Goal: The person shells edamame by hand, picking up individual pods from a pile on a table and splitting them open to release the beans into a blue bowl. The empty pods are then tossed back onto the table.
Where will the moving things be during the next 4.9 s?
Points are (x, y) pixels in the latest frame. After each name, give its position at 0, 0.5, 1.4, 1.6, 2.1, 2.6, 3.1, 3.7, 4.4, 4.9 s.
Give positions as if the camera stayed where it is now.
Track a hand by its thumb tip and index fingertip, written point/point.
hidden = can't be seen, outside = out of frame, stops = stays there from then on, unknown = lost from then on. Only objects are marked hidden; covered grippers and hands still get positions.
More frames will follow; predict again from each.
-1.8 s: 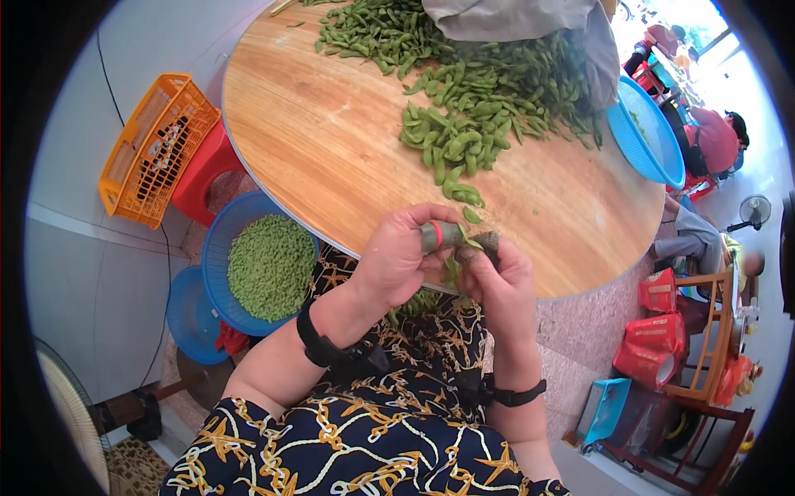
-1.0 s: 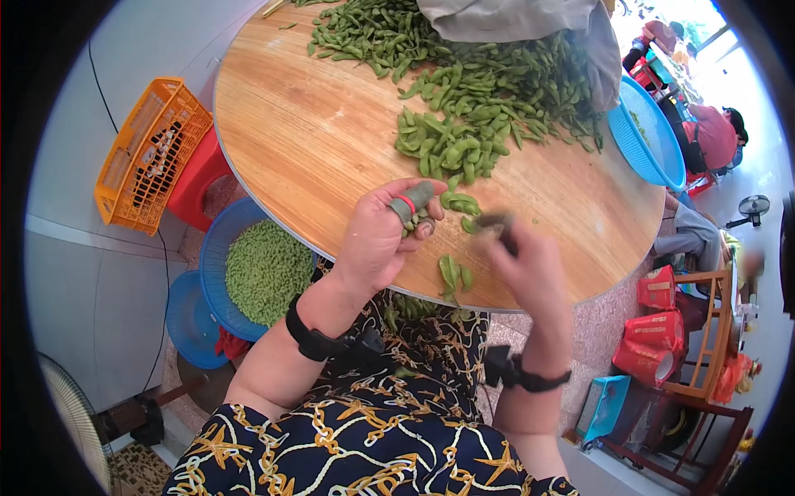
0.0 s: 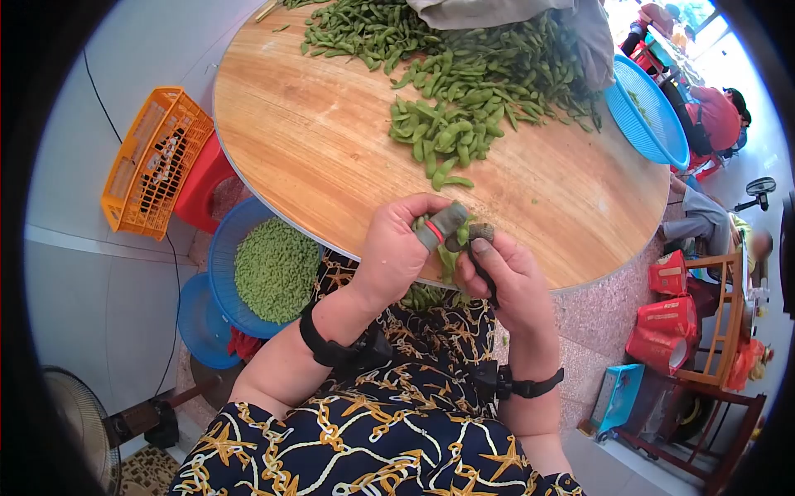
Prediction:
green edamame pod: (462, 233) (461, 243) (468, 227) (474, 218) (466, 218) (468, 223) hidden hidden hidden hidden
green edamame pod: (458, 182) (458, 182) (458, 182) (458, 182) (458, 182) (458, 182) (458, 221) (482, 226) (423, 287) hidden
left hand: (455, 214)/(461, 211) (457, 215)/(466, 223) (460, 239)/(455, 236) (463, 235)/(459, 233) (457, 238)/(453, 231) (459, 232)/(463, 230) (443, 211)/(454, 213) (415, 213)/(427, 216) (416, 224)/(416, 213) (216, 232)/(218, 210)
right hand: (478, 241)/(469, 259) (481, 249)/(468, 262) (474, 246)/(479, 248) (476, 242)/(482, 247) (471, 244)/(479, 248) (486, 224)/(502, 211) (465, 239)/(475, 238) (483, 232)/(481, 233) (454, 288)/(457, 271) (471, 196)/(475, 198)

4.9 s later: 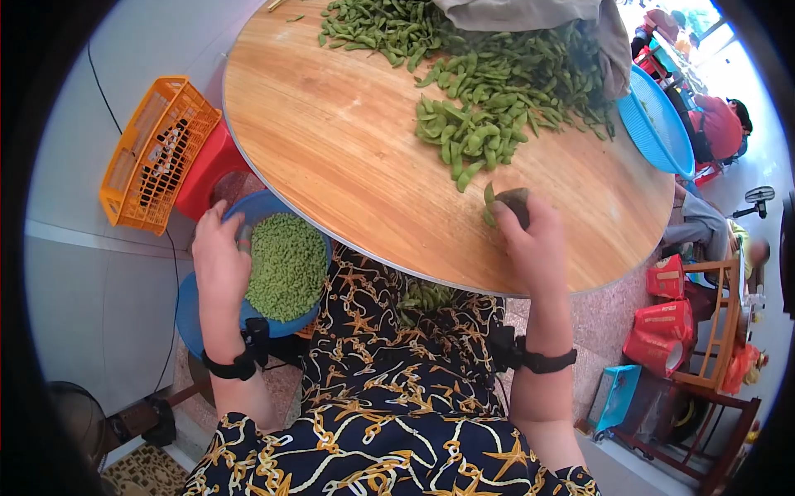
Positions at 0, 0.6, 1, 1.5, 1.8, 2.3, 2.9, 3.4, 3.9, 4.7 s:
green edamame pod: (489, 198) (477, 244) (481, 253) (461, 223) (440, 213) (481, 280) hidden hidden hidden hidden
green edamame pod: hidden (469, 177) (469, 177) (469, 177) (470, 170) (504, 220) (489, 254) (467, 229) (440, 210) hidden
bunch of edamame pods: (467, 133) (467, 133) (467, 133) (467, 133) (467, 133) (467, 133) (467, 133) (467, 133) (443, 128) (493, 160)
left hand: (228, 230)/(231, 206) (474, 222)/(473, 223) (481, 238)/(484, 234) (462, 228)/(467, 219) (428, 214)/(448, 207) (460, 279)/(483, 270) (485, 236)/(486, 234) (483, 239)/(481, 227) (426, 201)/(435, 198) (479, 278)/(485, 270)
right hand: (503, 202)/(505, 203) (502, 254)/(478, 258) (497, 253)/(483, 262) (482, 235)/(469, 243) (466, 184)/(486, 181) (511, 231)/(501, 230) (508, 259)/(491, 270) (480, 247)/(471, 255) (449, 121)/(458, 118) (510, 218)/(522, 213)

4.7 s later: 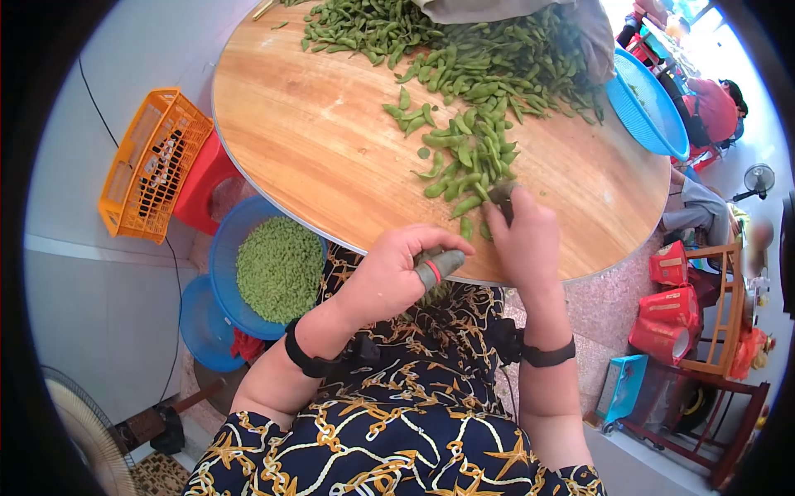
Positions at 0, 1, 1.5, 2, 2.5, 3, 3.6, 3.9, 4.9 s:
green edamame pod: hidden (487, 250) (486, 219) (476, 232) (480, 264) hidden hidden hidden hidden
green edamame pod: hidden hidden hidden hidden hidden (472, 198) (479, 238) (463, 232) (469, 232)
left hand: (461, 267)/(468, 259) (485, 228)/(492, 225) (494, 226)/(490, 206) (471, 219)/(479, 198) (476, 262)/(480, 242) (418, 215)/(422, 205) (471, 234)/(480, 218) (462, 219)/(470, 220) (460, 244)/(467, 200)
right hand: (494, 206)/(506, 200) (500, 247)/(487, 251) (502, 234)/(496, 247) (495, 228)/(490, 225) (500, 240)/(498, 250) (466, 214)/(494, 219) (501, 230)/(492, 237) (493, 244)/(480, 264) (485, 228)/(478, 230)

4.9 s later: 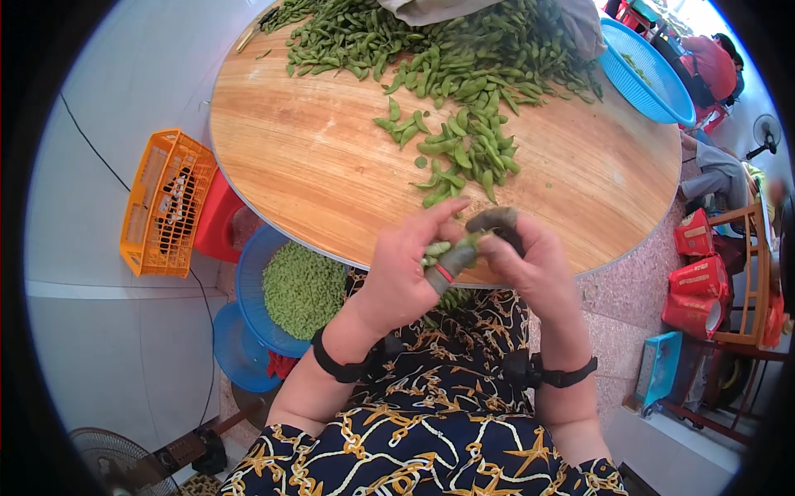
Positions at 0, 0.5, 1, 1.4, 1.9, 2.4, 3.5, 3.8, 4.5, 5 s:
green edamame pod: (473, 238) (463, 263) hidden hidden hidden hidden hidden hidden hidden hidden
green edamame pod: hidden hidden (467, 196) (461, 231) (469, 245) (463, 263) (420, 250) hidden hidden hidden
green edamame pod: hidden hidden hidden hidden (445, 200) (445, 200) (445, 200) (444, 191) (449, 250) (449, 243)
left hand: (462, 253)/(463, 207) (440, 242)/(444, 225) (450, 221)/(452, 208) (452, 225)/(452, 210) (454, 241)/(464, 229) (457, 243)/(454, 236) (402, 247)/(408, 228) (432, 263)/(436, 234) (441, 240)/(441, 224) (469, 254)/(465, 244)
right hand: (485, 234)/(479, 236) (471, 244)/(460, 250) (476, 211)/(489, 219) (488, 244)/(479, 264) (486, 260)/(483, 272) (478, 264)/(473, 282) (450, 240)/(453, 244) (459, 206)/(465, 196) (474, 253)/(464, 271) (464, 266)/(463, 277)

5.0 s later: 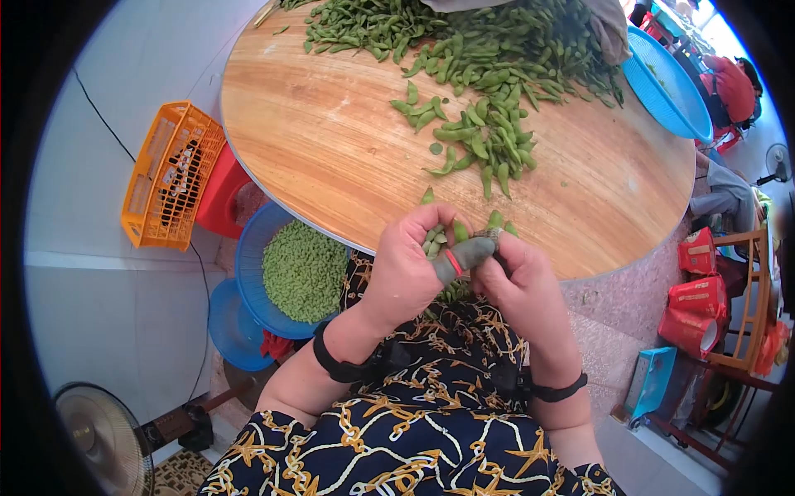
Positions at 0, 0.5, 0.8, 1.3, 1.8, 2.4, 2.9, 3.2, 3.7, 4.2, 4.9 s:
green edamame pod: (427, 197) (427, 197) (427, 197) (427, 197) (431, 240) (444, 224) (444, 232) (464, 234) (460, 226) (462, 229) (455, 304)
left hand: (481, 246)/(477, 235) (469, 246)/(474, 214) (462, 278)/(473, 244) (248, 241)/(246, 224) (412, 254)/(430, 230) (458, 237)/(455, 229) (465, 257)/(467, 251) (462, 252)/(463, 228) (452, 247)/(459, 215) (458, 243)/(454, 218) (460, 277)/(465, 278)
right hand: (475, 258)/(472, 270) (488, 223)/(483, 221) (485, 243)/(482, 254) (423, 228)/(454, 231) (454, 240)/(449, 253) (475, 254)/(464, 273) (463, 257)/(454, 265) (480, 247)/(475, 258) (469, 233)/(468, 230) (478, 226)/(472, 232) (447, 162)/(447, 152)

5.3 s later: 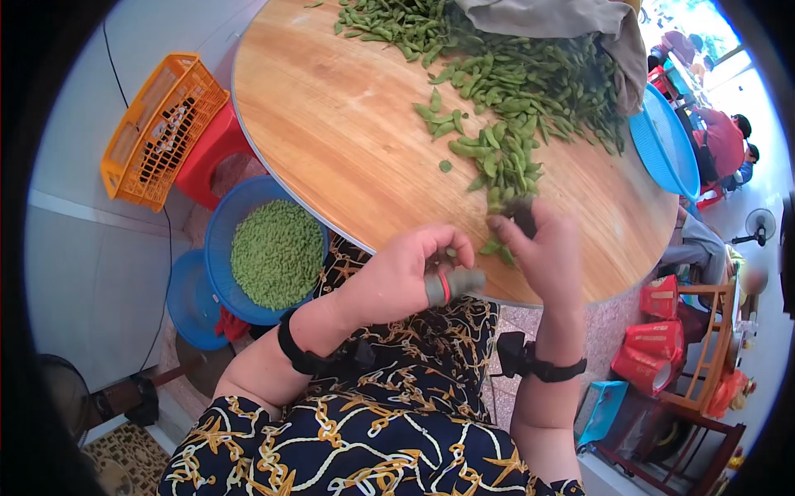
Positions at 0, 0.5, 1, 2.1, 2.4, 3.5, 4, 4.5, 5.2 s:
green edamame pod: (496, 202) (512, 264) (490, 240) (487, 232) (481, 239) (499, 278) (513, 290) hidden hidden
green edamame pod: hidden hidden hidden hidden hidden hidden hidden (509, 199) (517, 222)
left hand: (477, 277)/(471, 269) (502, 276)/(514, 247) (487, 237)/(483, 236) (493, 255)/(496, 237) (481, 250)/(488, 226) (489, 268)/(497, 226) (491, 242)/(499, 236) (453, 208)/(461, 199) (471, 248)/(492, 240)
right hand: (495, 216)/(503, 211) (516, 264)/(506, 263) (508, 269)/(492, 282) (496, 255)/(486, 258) (503, 244)/(491, 247) (511, 254)/(506, 242) (517, 244)/(510, 251) (512, 237)/(513, 228) (525, 228)/(518, 231)

